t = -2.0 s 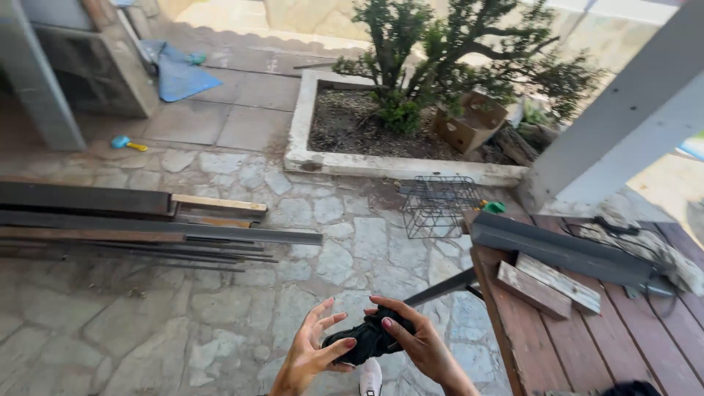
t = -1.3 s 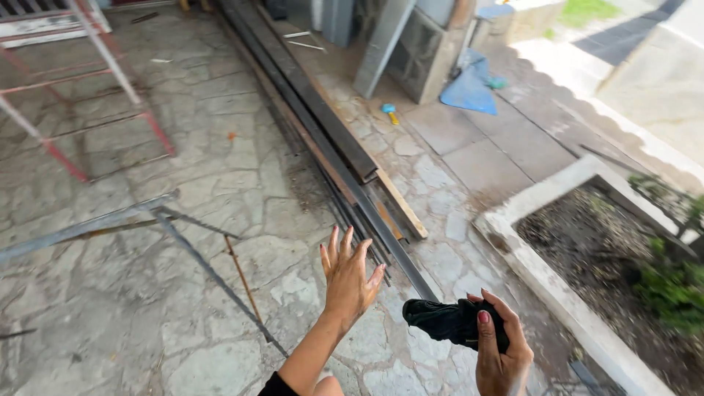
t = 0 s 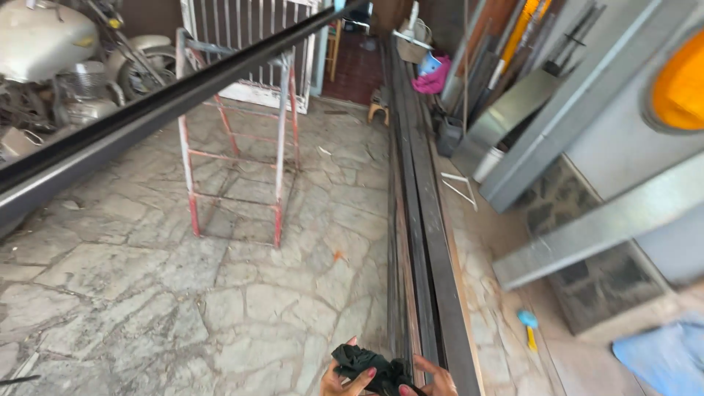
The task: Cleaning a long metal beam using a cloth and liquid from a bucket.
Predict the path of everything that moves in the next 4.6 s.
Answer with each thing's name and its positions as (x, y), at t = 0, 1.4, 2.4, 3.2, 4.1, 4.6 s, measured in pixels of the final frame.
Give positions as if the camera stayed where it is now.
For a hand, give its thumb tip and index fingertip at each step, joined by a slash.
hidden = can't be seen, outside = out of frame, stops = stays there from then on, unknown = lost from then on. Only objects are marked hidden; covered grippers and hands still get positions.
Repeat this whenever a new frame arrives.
dark green cloth: (372, 371) (381, 98) (359, 43) (341, 35) (351, 6) (354, 36)
left hand: (374, 362)/(355, 342) (342, 93)/(333, 87) (345, 50)/(348, 48) (331, 39)/(329, 34) (357, 7)/(350, 9) (342, 31)/(341, 35)
right hand: (403, 380)/(418, 352) (385, 85)/(386, 89) (378, 27)/(384, 29) (350, 28)/(347, 28) (372, 18)/(363, 15) (370, 38)/(362, 36)

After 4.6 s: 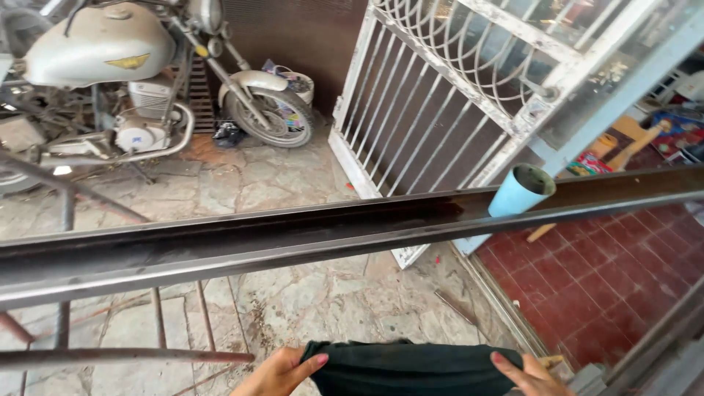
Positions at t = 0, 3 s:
dark green cloth: (409, 370) outside
right hand: outside/(498, 357) outside

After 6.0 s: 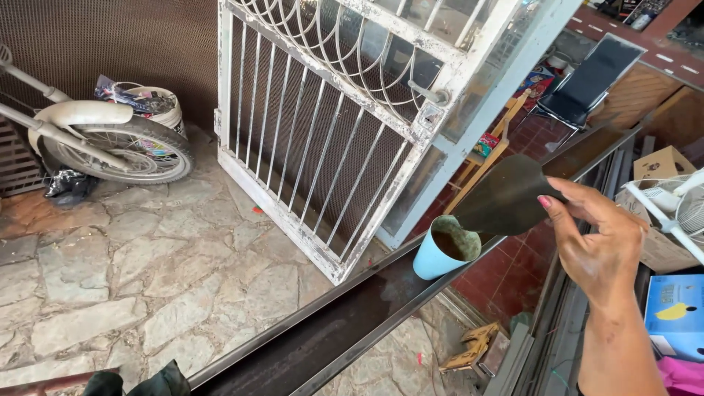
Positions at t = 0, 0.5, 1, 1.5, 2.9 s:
dark sandpaper sheet: (506, 198) (456, 228) (466, 218) (483, 223) (446, 232)
right hand: (544, 200)/(553, 180) (474, 228)/(471, 201) (490, 204)/(493, 191) (518, 238)/(510, 202) (455, 238)/(462, 244)

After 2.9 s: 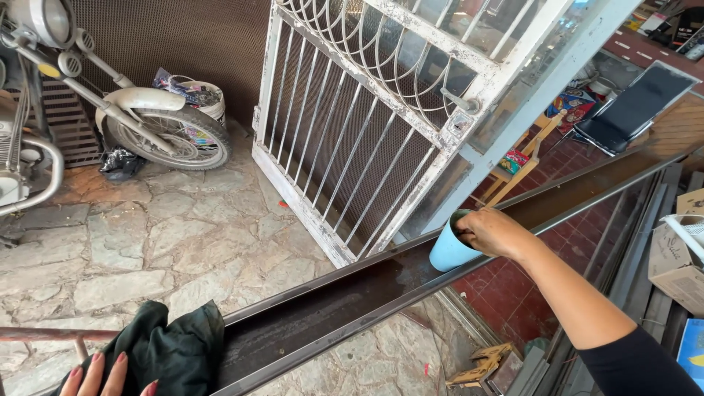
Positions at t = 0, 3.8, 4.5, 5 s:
dark green cloth: (163, 350) hidden (429, 356) (425, 381)
dark sandpaper sheet: (462, 229) (319, 321) (265, 351) (269, 350)
left hand: (154, 379)/(121, 355) (300, 346)/(316, 312) (249, 385)/(274, 332) (316, 342)/(333, 309)

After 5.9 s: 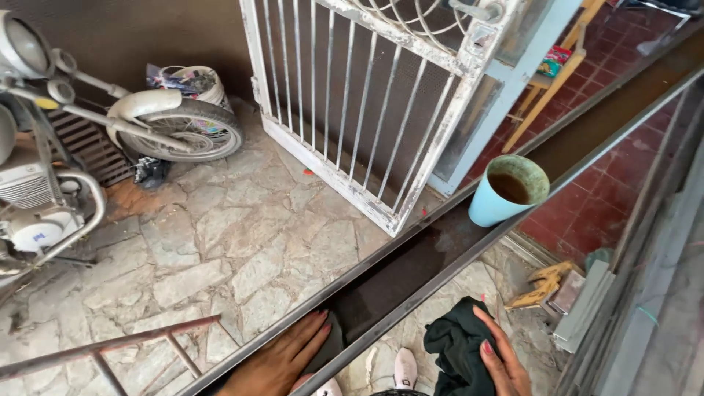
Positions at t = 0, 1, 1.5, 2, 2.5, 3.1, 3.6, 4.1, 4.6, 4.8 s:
dark green cloth: (460, 348) (454, 347) (432, 359) (434, 359) (422, 367) (402, 305) (388, 303) (383, 307) (393, 306) (393, 303)
dark sandpaper sheet: (326, 341) (351, 309) hidden hidden hidden hidden hidden hidden hidden hidden
left hand: (322, 371)/(334, 323) (336, 342)/(352, 311) (365, 323)/(394, 292) (350, 337)/(380, 315) (314, 374)/(331, 336) outside/(285, 368) (297, 385)/(312, 340) (291, 384)/(303, 341) (327, 362)/(342, 321) (313, 364)/(331, 339)
right hand: (477, 332)/(471, 307) (465, 339)/(462, 312) (441, 340)/(427, 308) (444, 341)/(440, 311) (436, 350)/(436, 320) (418, 316)/(440, 286) (398, 310)/(422, 279) (391, 315)/(417, 281) (397, 315)/(422, 279) (399, 316)/(421, 281)

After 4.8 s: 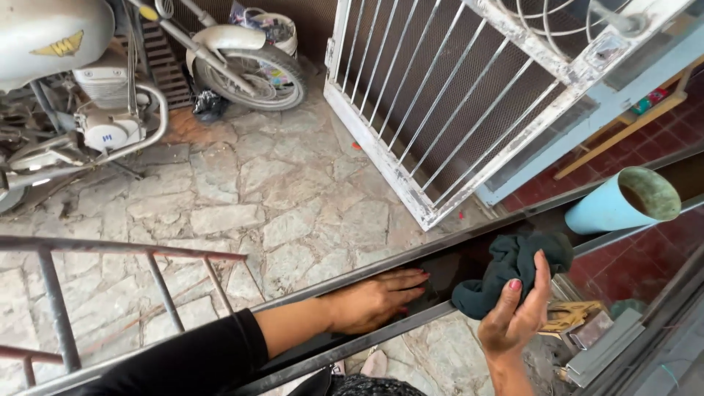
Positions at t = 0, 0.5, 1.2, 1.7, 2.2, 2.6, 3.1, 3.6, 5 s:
dark green cloth: (508, 273) (509, 277) (499, 274) (502, 282) (503, 283) (503, 280) (501, 285) (497, 283) (524, 384)
left hand: (406, 312)/(425, 294) (404, 321)/(427, 291) (338, 338)/(368, 314) (352, 340)/(380, 317) (353, 345)/(383, 325) (352, 346)/(379, 323) (392, 328)/(417, 306) (414, 322)/(438, 301) (457, 298)/(484, 285)
right hand: (519, 285)/(542, 259) (518, 290)/(539, 263) (513, 287)/(536, 258) (517, 291)/(539, 262) (519, 294)/(538, 264) (518, 294)/(539, 263) (515, 294)/(535, 264) (514, 295)/(533, 264) (567, 390)/(564, 371)

